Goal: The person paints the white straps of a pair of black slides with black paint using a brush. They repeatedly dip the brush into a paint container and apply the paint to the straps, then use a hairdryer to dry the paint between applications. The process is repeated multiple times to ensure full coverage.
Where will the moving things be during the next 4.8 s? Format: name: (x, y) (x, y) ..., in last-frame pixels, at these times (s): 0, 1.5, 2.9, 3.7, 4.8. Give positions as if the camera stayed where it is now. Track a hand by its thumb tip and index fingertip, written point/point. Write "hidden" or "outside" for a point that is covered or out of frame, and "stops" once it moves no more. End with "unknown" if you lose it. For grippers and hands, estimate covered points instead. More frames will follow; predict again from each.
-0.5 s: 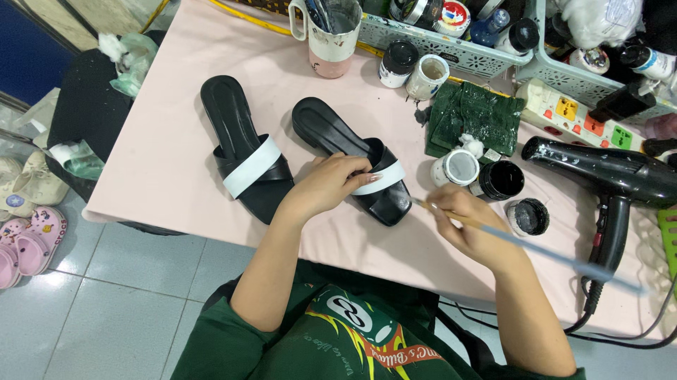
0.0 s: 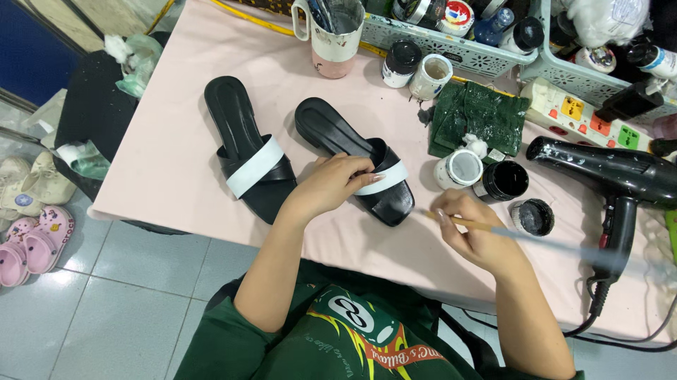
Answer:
paintbrush with wood and blue handle: (534, 242) (538, 267) (501, 283) (497, 290) (569, 245)
left hand: (377, 179)/(366, 176) (376, 180)/(365, 177) (377, 179)/(365, 177) (377, 180)/(366, 177) (360, 153)/(359, 159)
right hand: (434, 215)/(441, 212) (456, 227)/(466, 230) (429, 247)/(437, 237) (430, 253)/(439, 250) (538, 218)/(542, 222)

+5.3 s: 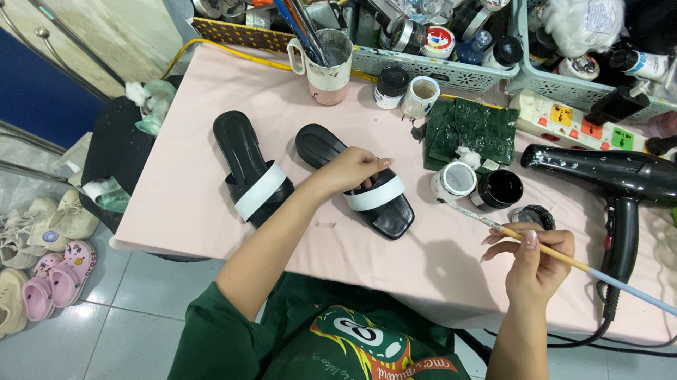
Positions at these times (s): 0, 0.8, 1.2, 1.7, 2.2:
black slide with white strap: (358, 179) (366, 141) (367, 138) (369, 138) (373, 124)
paintbrush with wood and blue handle: (559, 255) (592, 254) (557, 254) (556, 258) (614, 221)
left hand: (389, 163)/(377, 178) (348, 132)/(353, 139) (366, 147)/(366, 151) (366, 149)/(367, 153) (315, 137)/(331, 142)
right hand: (533, 233)/(537, 236) (594, 245)/(580, 248) (555, 240)/(570, 244) (545, 232)/(555, 238) (615, 223)/(610, 212)

